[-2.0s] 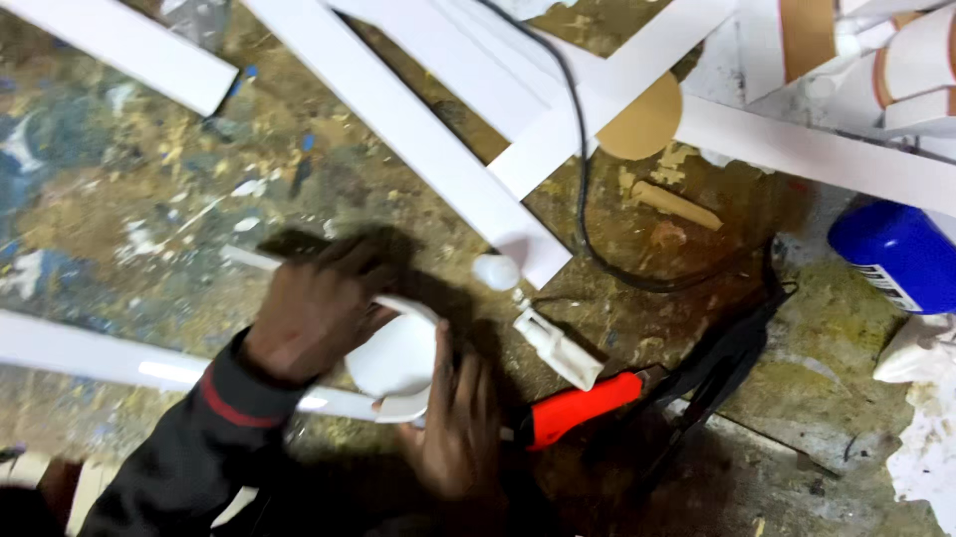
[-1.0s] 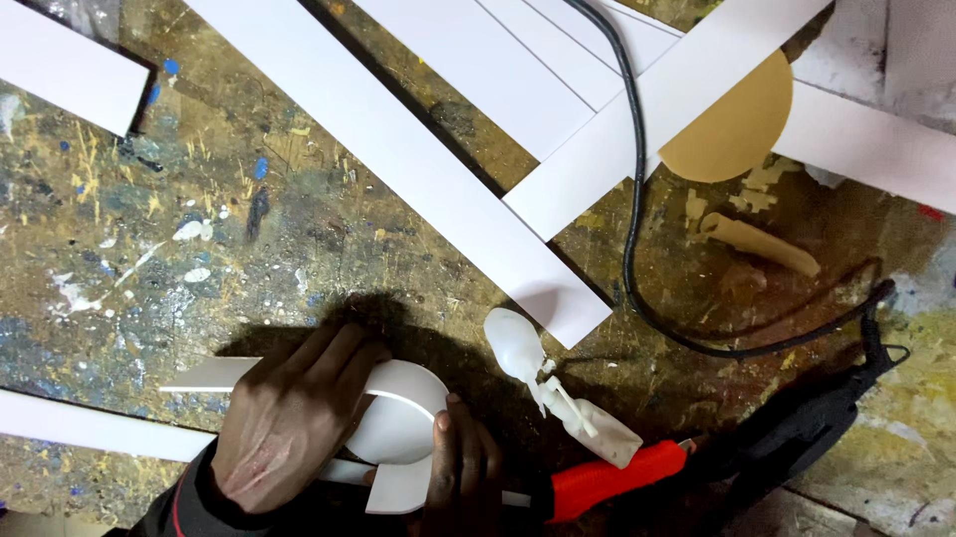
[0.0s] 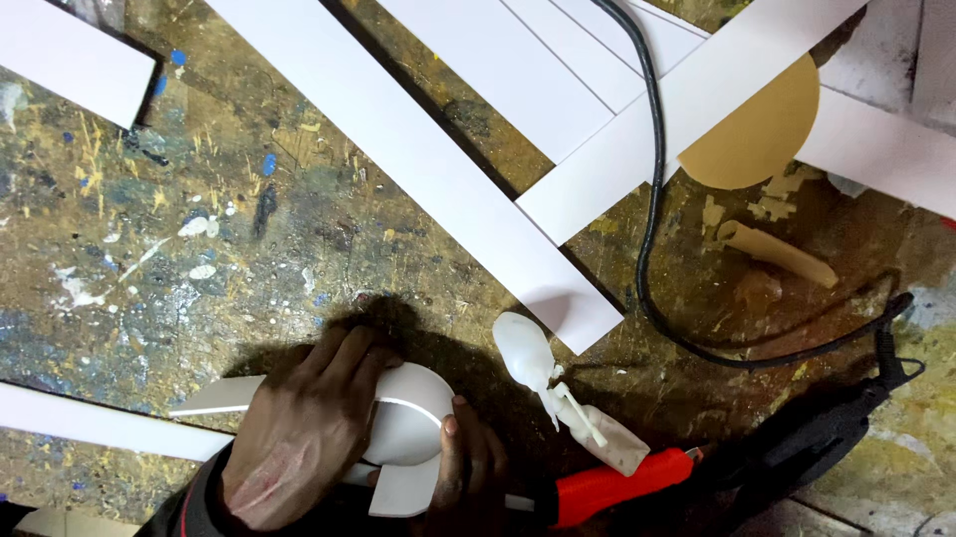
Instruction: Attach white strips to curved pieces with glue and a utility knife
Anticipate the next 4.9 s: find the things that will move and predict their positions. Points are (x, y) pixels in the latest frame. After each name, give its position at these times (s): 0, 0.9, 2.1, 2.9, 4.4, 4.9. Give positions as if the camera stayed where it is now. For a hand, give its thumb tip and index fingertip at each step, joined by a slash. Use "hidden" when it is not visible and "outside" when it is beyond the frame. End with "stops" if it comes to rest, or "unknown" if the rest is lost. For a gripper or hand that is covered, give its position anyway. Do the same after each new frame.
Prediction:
white strip curved around a round base: (406, 433) (402, 432) (392, 406) (398, 404) (403, 407) (412, 392)
small translucent glue bottle: (524, 351) (524, 351) (422, 469) (420, 506) (536, 512) (459, 358)
small white spray bottle with thin nozzle: (603, 434) (603, 434) (603, 434) (603, 434) hidden (540, 405)
left hand: (380, 389)/(392, 365) (356, 376)/(371, 371) (371, 359)/(376, 337) (372, 351)/(370, 342) (366, 352)/(369, 337) (375, 352)/(374, 327)
right hand: (425, 456)/(454, 422) outside/(459, 444) (373, 509)/(405, 507) outside outside/(557, 521) (500, 423)/(566, 412)

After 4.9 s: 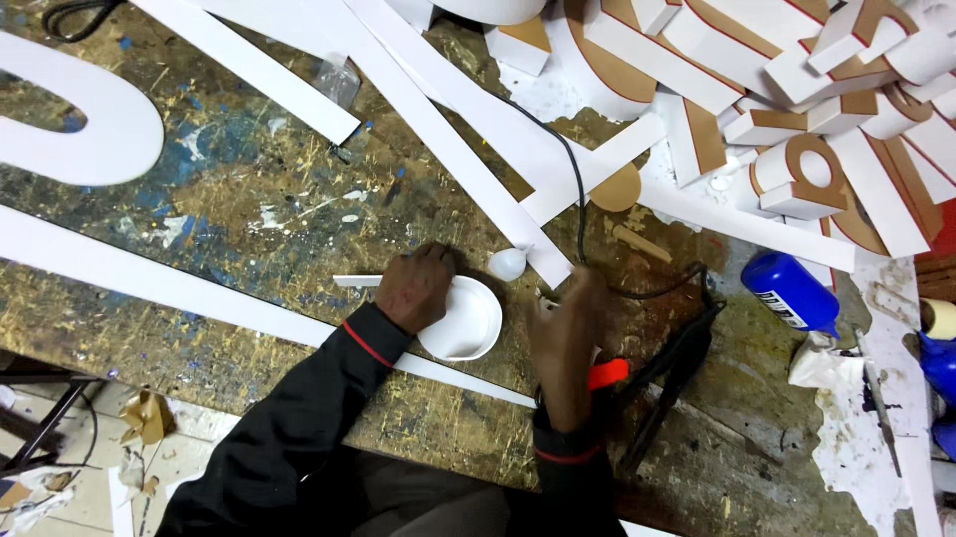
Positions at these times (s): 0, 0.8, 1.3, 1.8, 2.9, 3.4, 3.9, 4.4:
small white spray bottle with thin nozzle: (547, 306) (522, 316) (521, 310) (548, 319) (567, 331) stops
left hand: (444, 287)/(445, 272) (445, 289)/(442, 271) (446, 288)/(443, 272) (438, 281)/(441, 274) (453, 282)/(450, 267) (426, 288)/(413, 267) (427, 287)/(420, 272) (422, 290)/(415, 289)
right hand: (532, 295)/(568, 270) (489, 303)/(502, 346) (503, 288)/(494, 309) (529, 348)/(561, 326) (435, 369)/(471, 263) (434, 366)/(471, 264) (424, 361)/(475, 266) (414, 366)/(477, 271)

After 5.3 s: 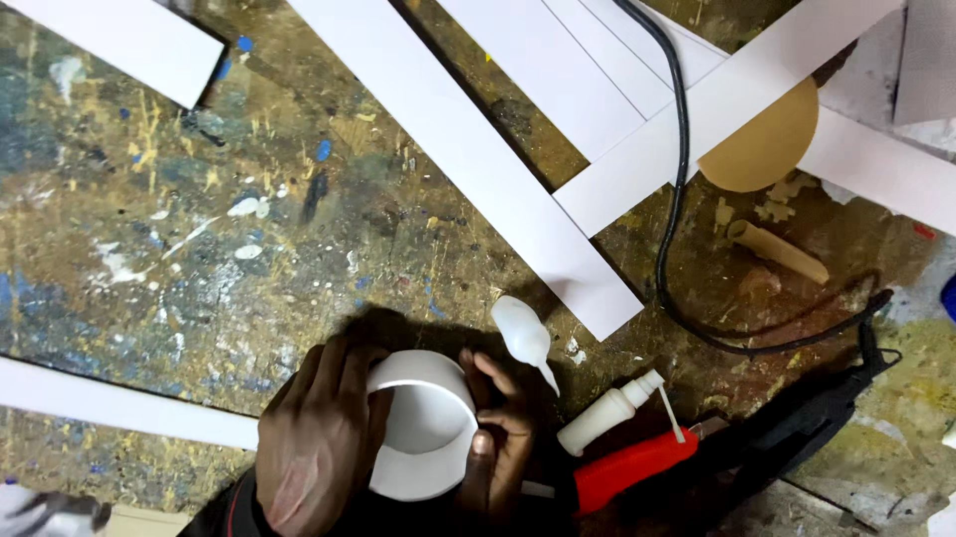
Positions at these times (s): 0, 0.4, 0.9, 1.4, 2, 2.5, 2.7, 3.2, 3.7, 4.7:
white strip curved around a round base: (420, 424) (423, 422) (426, 423) (422, 421) (422, 419) (426, 393) (422, 397) (415, 401) (416, 410) (419, 407)
small translucent glue bottle: (521, 330) (521, 330) (521, 330) (521, 330) (521, 330) (534, 383) (491, 486) (432, 462) (436, 459) (454, 462)
left hand: (385, 387)/(380, 359) (396, 381)/(395, 351) (381, 389)/(384, 362) (376, 384)/(387, 362) (370, 364)/(375, 353) (374, 363)/(369, 345) (369, 364)/(366, 345) (370, 366)/(369, 340) (371, 373)/(364, 357) (365, 369)/(369, 346)
right hand: (485, 439)/(479, 423) (476, 432)/(478, 425) (481, 433)/(484, 423) (477, 433)/(478, 424) (481, 421)/(482, 421) (499, 432)/(539, 379) (451, 536)/(486, 487) (392, 492)/(431, 466) (395, 479)/(431, 469) (419, 488)/(453, 471)

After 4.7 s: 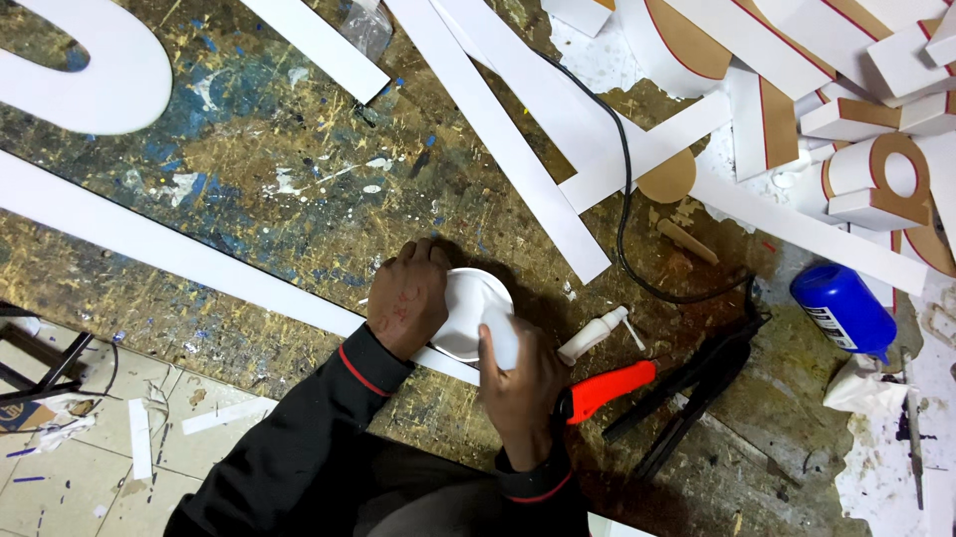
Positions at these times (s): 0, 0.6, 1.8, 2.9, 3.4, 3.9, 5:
small translucent glue bottle: (499, 333) (535, 258) stops
small white spray bottle with thin nozzle: (590, 336) (590, 336) (556, 334) (563, 321) (584, 350) stops
left hand: (437, 277)/(439, 266) (445, 279)/(439, 264) (434, 283)/(433, 260) (440, 282)/(437, 264) (446, 280)/(443, 262) (461, 277)/(451, 261) (436, 274)/(451, 253)
right hand: (483, 331)/(505, 321) (523, 270)/(554, 229) (577, 320)/(545, 339) (564, 322)/(601, 325) (453, 366)/(476, 266) (443, 362)/(494, 283) (431, 352)/(509, 288)

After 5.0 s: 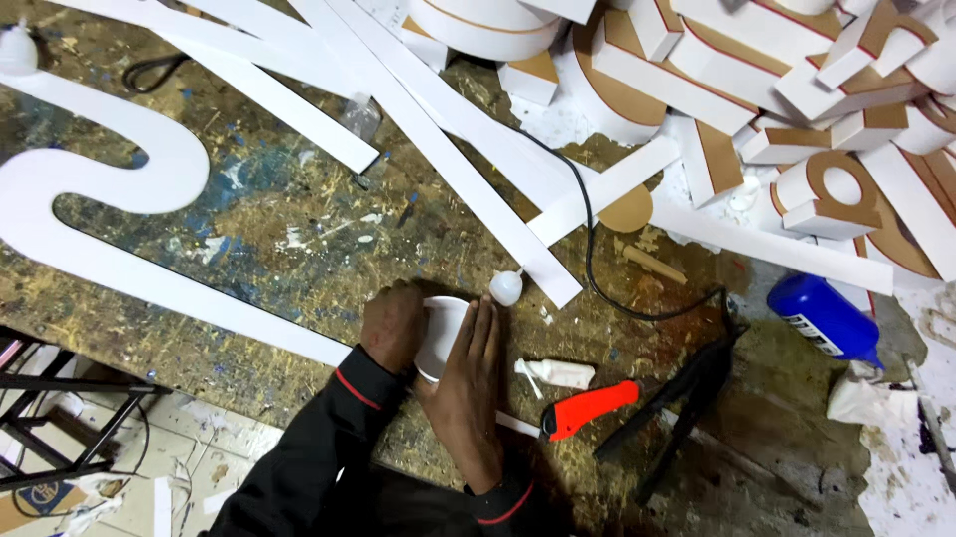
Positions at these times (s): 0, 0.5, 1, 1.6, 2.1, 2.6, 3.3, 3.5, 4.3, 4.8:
white strip curved around a round base: (442, 337) (449, 332) (449, 339) (454, 340) (440, 404) (447, 397) (459, 334) stops
small translucent glue bottle: (506, 286) (506, 286) (506, 286) (506, 286) (506, 286) (506, 286) (506, 286) (506, 286) (508, 304) (476, 345)
left hand: (423, 308)/(436, 290) (425, 304)/(422, 293) (424, 317)/(422, 295) (426, 319)/(430, 287) (422, 331)/(429, 320) (427, 319)/(429, 321) (432, 316)/(440, 294) stops
right hand: (415, 374)/(476, 305) (417, 369)/(477, 305) (431, 381)/(482, 316) (431, 383)/(488, 322) (473, 432)/(466, 420) (479, 426)/(473, 412) (432, 367)/(495, 320) (444, 372)/(499, 324) (488, 310)/(511, 298) (463, 345)/(485, 351)

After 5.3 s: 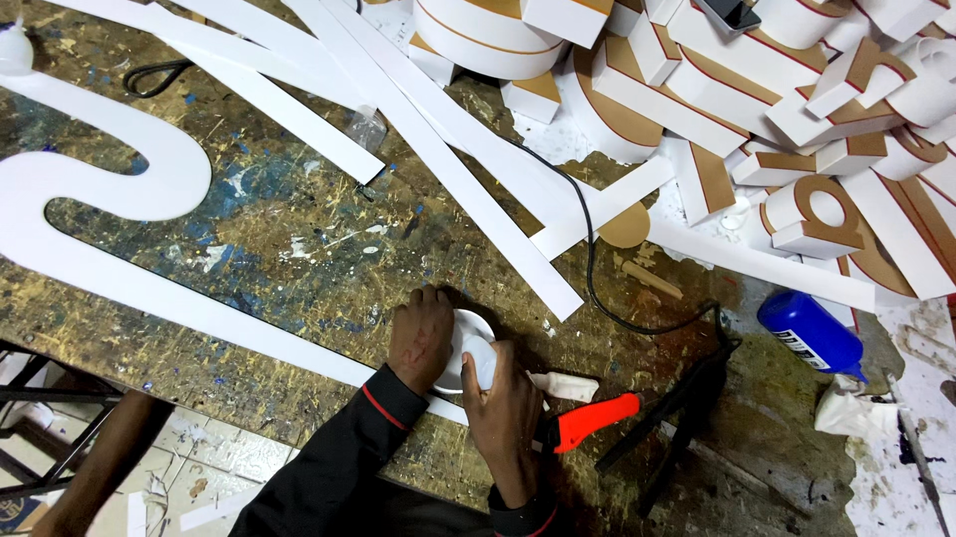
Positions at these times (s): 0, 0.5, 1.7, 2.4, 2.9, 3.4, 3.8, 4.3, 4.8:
small translucent glue bottle: (480, 358) (484, 361) (544, 329) stops
small white spray bottle with thin nozzle: (568, 386) (568, 386) (568, 386) (503, 378) (499, 370) (513, 374) stops
right hand: (466, 358)/(486, 353) (475, 360)/(493, 367) (605, 417)/(580, 358) (517, 377)/(503, 353) (476, 344)/(499, 372) (527, 359)/(526, 345) (488, 394)/(492, 359) (490, 368)/(575, 328) (468, 403)/(496, 331)

